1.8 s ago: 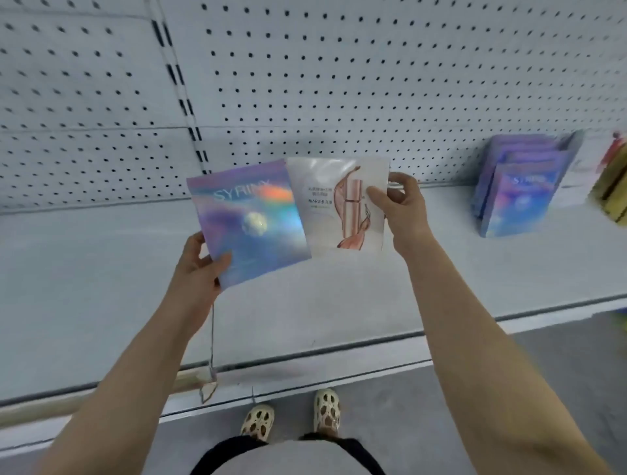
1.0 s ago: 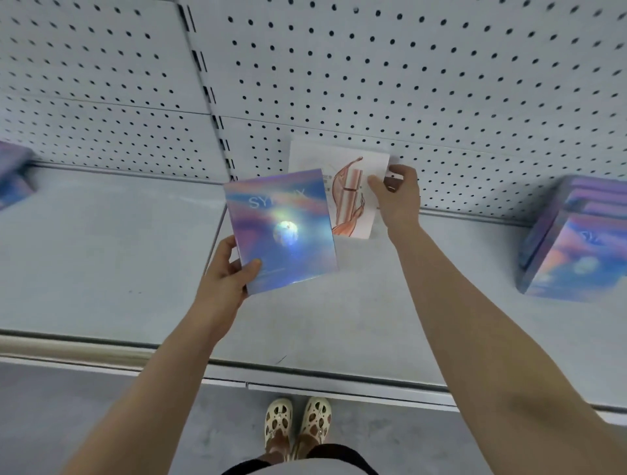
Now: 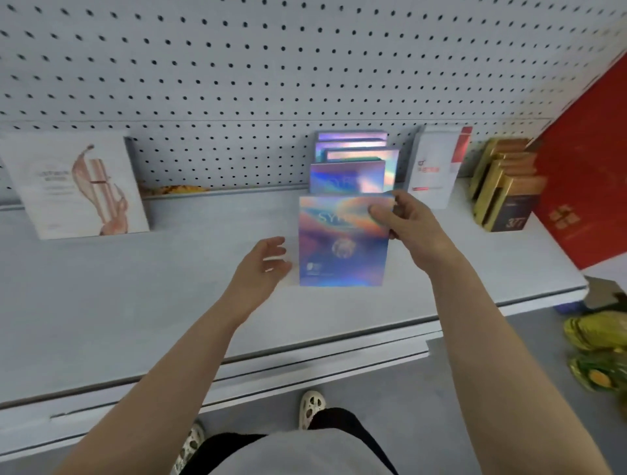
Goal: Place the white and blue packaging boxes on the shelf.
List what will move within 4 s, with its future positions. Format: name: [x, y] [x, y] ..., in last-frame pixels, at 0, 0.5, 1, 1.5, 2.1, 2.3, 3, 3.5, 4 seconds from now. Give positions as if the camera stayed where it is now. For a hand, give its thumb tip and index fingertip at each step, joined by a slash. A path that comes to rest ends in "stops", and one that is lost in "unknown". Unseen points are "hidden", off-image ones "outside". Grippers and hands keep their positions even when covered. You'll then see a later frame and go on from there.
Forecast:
blue holographic SYRINX box: [343, 241] [366, 216] [359, 209] [368, 194] stops
left hand: [287, 264]/[284, 242] [315, 222]/[310, 204] [317, 216]/[311, 200] [228, 256]/[231, 242] outside outside outside outside outside
right hand: [372, 211]/[373, 208] [385, 205]/[396, 178] [380, 196]/[386, 167] [323, 207]/[318, 197] outside outside outside outside outside

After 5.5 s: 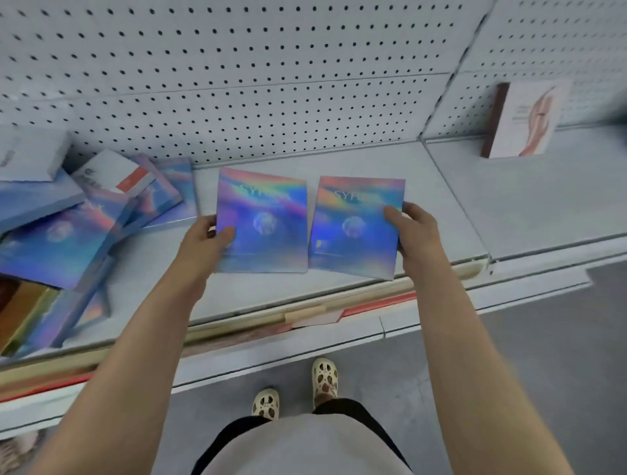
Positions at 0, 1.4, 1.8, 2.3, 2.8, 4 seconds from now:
blue holographic SYRINX box: [356, 226] outside outside outside outside outside
blue holographic SYRINX box: [262, 221] outside outside outside outside outside
left hand: [232, 229]/[234, 220] outside/[626, 203] outside outside outside outside
right hand: [384, 213]/[384, 209] outside outside outside outside outside

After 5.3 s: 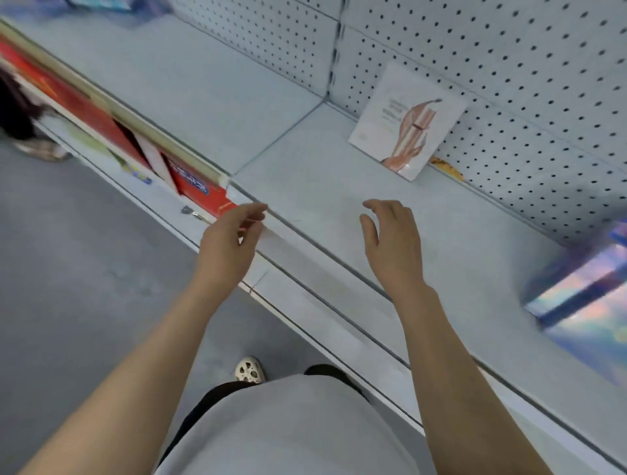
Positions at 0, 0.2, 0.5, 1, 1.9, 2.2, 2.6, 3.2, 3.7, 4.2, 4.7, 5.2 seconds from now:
white box with red corner: hidden hidden hidden outside outside outside outside outside [48, 33] [78, 167] [211, 293] [455, 434]
blue holographic SYRINX box: hidden hidden hidden outside outside outside outside outside outside [106, 106] [235, 199] [435, 297]
left hand: [256, 224]/[265, 207] [158, 208]/[167, 191] [75, 172]/[82, 156] [10, 53]/[14, 40] outside outside outside outside outside [80, 91]/[77, 79] [214, 177]/[216, 167] [409, 266]/[420, 260]
right hand: [368, 217]/[368, 206] [271, 190]/[272, 181] [186, 150]/[190, 143] [117, 33]/[122, 29] outside outside outside outside [45, 34]/[53, 34] [71, 181]/[81, 182] [208, 318]/[215, 324] outside

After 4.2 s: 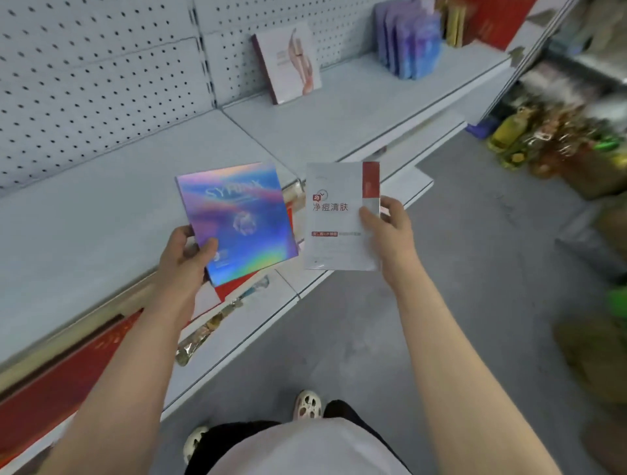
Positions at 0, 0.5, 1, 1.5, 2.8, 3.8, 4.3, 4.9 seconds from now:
white box with red corner: [342, 215] [437, 152] [484, 93] [495, 51] [437, 15] [435, 16] [435, 16] hidden
blue holographic SYRINX box: [239, 222] [360, 146] [426, 82] [456, 54] [461, 27] [438, 42] [446, 27] hidden
left hand: [215, 240]/[208, 231] [343, 151]/[343, 141] [410, 84]/[413, 75] [446, 60]/[448, 51] [455, 42]/[451, 34] [424, 66]/[410, 55] [439, 82]/[432, 75] [426, 175]/[422, 165]
right hand: [363, 211]/[367, 202] [454, 151]/[459, 145] [499, 91]/[504, 87] [511, 43]/[512, 41] [449, 0]/outside [436, 35]/[433, 21] [437, 48]/[430, 47] [399, 130]/[385, 132]

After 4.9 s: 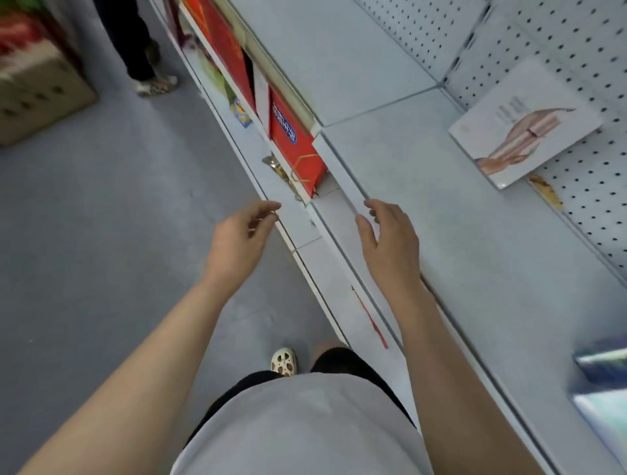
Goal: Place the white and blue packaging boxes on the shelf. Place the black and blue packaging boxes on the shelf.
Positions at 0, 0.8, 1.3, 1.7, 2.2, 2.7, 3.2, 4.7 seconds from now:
black and gold 377 box: hidden outside outside outside outside outside outside [391, 174]
blue holographic SYRINX box: hidden outside outside outside outside outside outside [371, 272]
left hand: [271, 217]/[281, 207] [211, 32]/[212, 30] outside outside outside outside outside [406, 153]/[414, 158]
right hand: [363, 217]/[367, 205] [267, 21]/[269, 19] outside outside outside outside outside [390, 309]/[388, 316]

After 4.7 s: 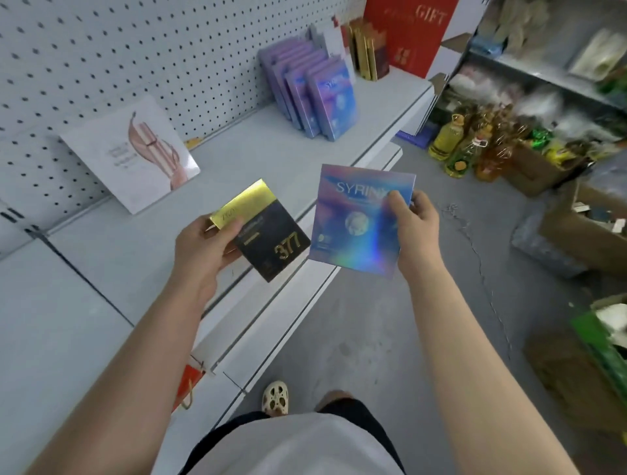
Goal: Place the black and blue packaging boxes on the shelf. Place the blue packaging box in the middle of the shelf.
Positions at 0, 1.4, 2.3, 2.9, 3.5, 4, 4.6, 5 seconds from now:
black and gold 377 box: [262, 230] [327, 96] [401, 50] [392, 49] [405, 40] hidden hidden hidden
blue holographic SYRINX box: [361, 220] [344, 107] [343, 105] [343, 105] [343, 105] [343, 105] hidden hidden
left hand: [239, 220]/[233, 217] [308, 92]/[302, 93] [392, 65]/[378, 65] [387, 65]/[377, 61] [376, 90]/[372, 84] [385, 216]/[382, 208] [332, 399]/[321, 395] outside
right hand: [391, 195]/[392, 198] [343, 94]/[344, 67] [398, 41]/[393, 34] [388, 54]/[383, 37] [383, 64]/[379, 71] [366, 157]/[361, 168] [283, 307]/[278, 317] outside

